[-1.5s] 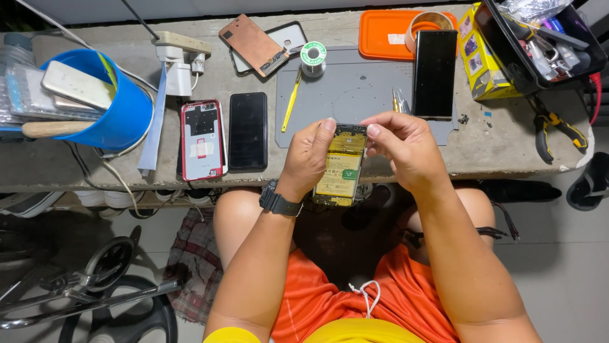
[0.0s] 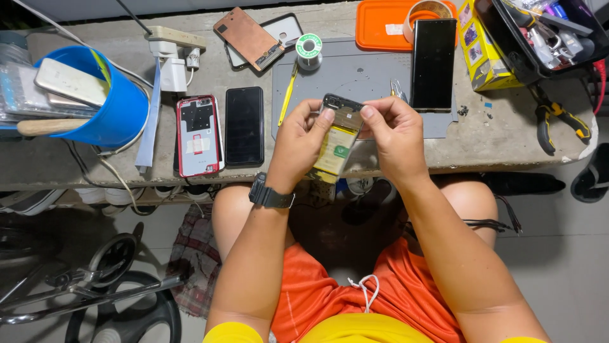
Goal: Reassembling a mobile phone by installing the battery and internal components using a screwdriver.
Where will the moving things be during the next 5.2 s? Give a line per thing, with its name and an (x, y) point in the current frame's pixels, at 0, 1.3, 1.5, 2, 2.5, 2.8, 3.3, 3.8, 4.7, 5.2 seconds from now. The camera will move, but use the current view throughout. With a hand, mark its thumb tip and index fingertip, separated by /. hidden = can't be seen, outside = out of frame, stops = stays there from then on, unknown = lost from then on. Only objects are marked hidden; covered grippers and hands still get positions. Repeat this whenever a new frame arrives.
opened phone with exposed battery: (335, 139) (336, 125) (334, 126) (332, 123) (332, 125) (331, 125) (340, 121) stops
gold precision screwdriver: (393, 93) (391, 107) (402, 98) (404, 88) (405, 93) (401, 96) (406, 95) (409, 98) (406, 98) (400, 100)
left hand: (334, 110)/(337, 109) (357, 149)/(343, 105) (355, 155)/(345, 103) (349, 138)/(351, 108) (344, 140)/(336, 118) (343, 140)/(335, 117) (352, 139)/(344, 113) (358, 133)/(350, 108) stops
right hand: (365, 107)/(363, 105) (401, 126)/(405, 117) (419, 101)/(414, 95) (386, 89)/(384, 89) (384, 102)/(386, 95) (379, 105)/(381, 97) (381, 103)/(386, 95) (386, 106)/(389, 99) (383, 107)/(387, 100) (379, 110)/(383, 101)

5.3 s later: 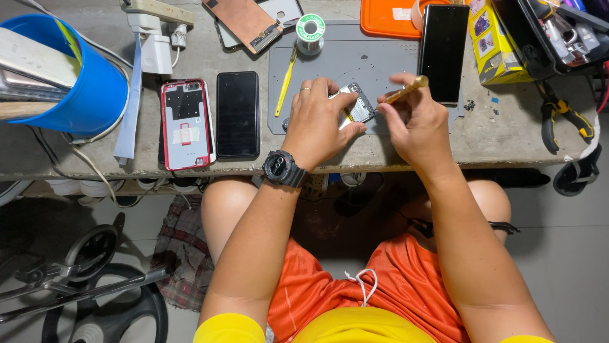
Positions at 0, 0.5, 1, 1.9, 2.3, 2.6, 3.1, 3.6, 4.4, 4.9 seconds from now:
opened phone with exposed battery: (346, 109) (346, 108) (346, 110) (346, 109) (345, 109) (346, 108) (347, 114) (334, 118) stops
gold precision screwdriver: (402, 93) (367, 89) (394, 84) (393, 93) (394, 91) (393, 88) (425, 61) (391, 70) (400, 71) (412, 89)
left hand: (363, 127)/(353, 99) (362, 128)/(354, 98) (363, 127)/(355, 98) (363, 127)/(353, 100) (363, 127)/(353, 100) (363, 128)/(353, 100) (363, 134)/(361, 112) (339, 142)/(325, 101) stops
right hand: (381, 104)/(394, 77) (373, 105)/(368, 87) (380, 103)/(402, 56) (392, 87)/(394, 52) (383, 91)/(399, 54) (378, 94)/(388, 59) (414, 53)/(417, 53) (371, 75)/(377, 66) (376, 77)/(383, 68) (392, 93)/(395, 85)

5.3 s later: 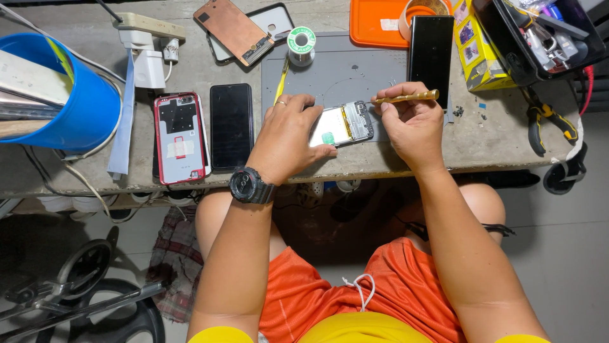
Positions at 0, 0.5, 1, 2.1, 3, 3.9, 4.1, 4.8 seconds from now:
gold precision screwdriver: (404, 98) (403, 98) (383, 75) (382, 83) (380, 82) (434, 85) (375, 74) (328, 70)
left hand: (335, 152)/(319, 111) (335, 152)/(319, 111) (336, 152)/(319, 113) (360, 147)/(346, 112) (366, 150)/(347, 110) (363, 150)/(346, 110) (365, 153)/(345, 113) (364, 154)/(341, 133)
right hand: (383, 103)/(386, 94) (384, 103)/(386, 95) (368, 93)/(404, 38) (379, 79)/(383, 48) (373, 86)/(377, 52) (415, 90)/(429, 81) (355, 86)/(360, 75) (316, 79)/(316, 70)

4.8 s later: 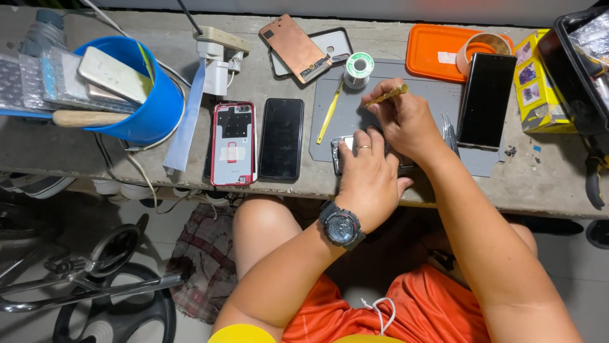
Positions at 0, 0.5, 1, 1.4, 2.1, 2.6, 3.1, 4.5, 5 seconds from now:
opened phone with exposed battery: (366, 152) (368, 152) (368, 152) (368, 152) (368, 153) (373, 151) (379, 149) stops
gold precision screwdriver: (384, 96) (386, 95) (381, 94) (378, 92) (379, 91) (414, 81) (451, 152) (422, 158) (434, 153)
left hand: (408, 181)/(385, 157) (409, 182)/(386, 160) (408, 182)/(386, 161) (408, 181)/(387, 157) (407, 182)/(388, 154) (411, 179)/(393, 134) (396, 179)/(395, 138) stops
right hand: (371, 103)/(373, 95) (375, 105)/(376, 95) (370, 104)/(371, 95) (367, 103)/(369, 92) (367, 101)/(369, 91) (394, 93)/(403, 84) (426, 163)/(436, 153) (412, 161)/(412, 155) (415, 162)/(422, 153)

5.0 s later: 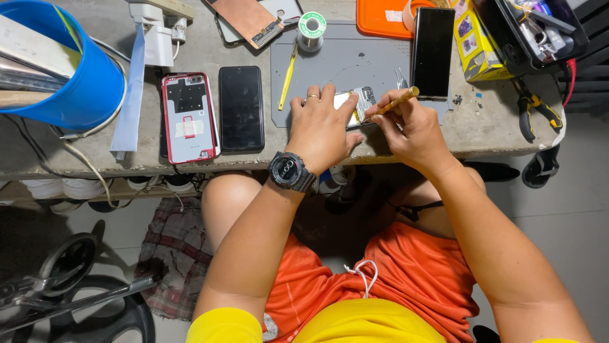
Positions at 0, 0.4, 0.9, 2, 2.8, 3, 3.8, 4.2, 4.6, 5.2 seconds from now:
gold precision screwdriver: (391, 105) (398, 104) (397, 110) (400, 116) (401, 115) (400, 115) (397, 111) (387, 102) (384, 100) (383, 99)
right hand: (375, 116)/(380, 105) (378, 115)/(385, 106) (376, 118)/(382, 112) (382, 120)/(390, 116) (381, 121)/(389, 116) (378, 120)/(386, 116) (376, 118)/(384, 111) (372, 116)/(376, 104) (370, 113)/(376, 101) (369, 110)/(412, 63)

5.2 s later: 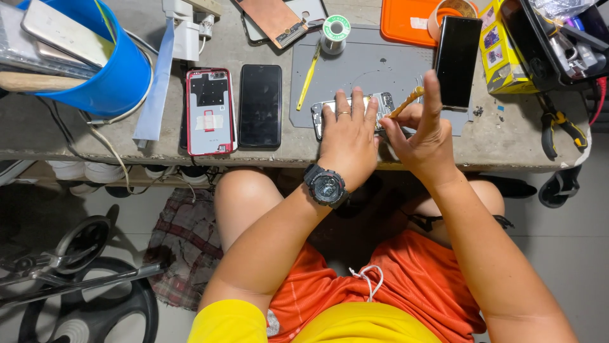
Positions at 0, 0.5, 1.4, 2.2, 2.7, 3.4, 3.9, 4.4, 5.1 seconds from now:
gold precision screwdriver: (402, 106) (401, 108) (400, 104) (400, 105) (399, 106) (440, 55) (427, 56) (426, 57) (423, 81)
left hand: (376, 138)/(373, 99) (378, 138)/(372, 99) (372, 142)/(378, 104) (370, 144)/(378, 117) stops
right hand: (387, 116)/(435, 72) (391, 112)/(406, 76) (388, 109)/(399, 74) (382, 115)/(396, 76) (385, 115)/(400, 79) (415, 61)/(422, 53) (410, 60)/(415, 53) (408, 61)/(414, 53) (400, 87)/(406, 77)

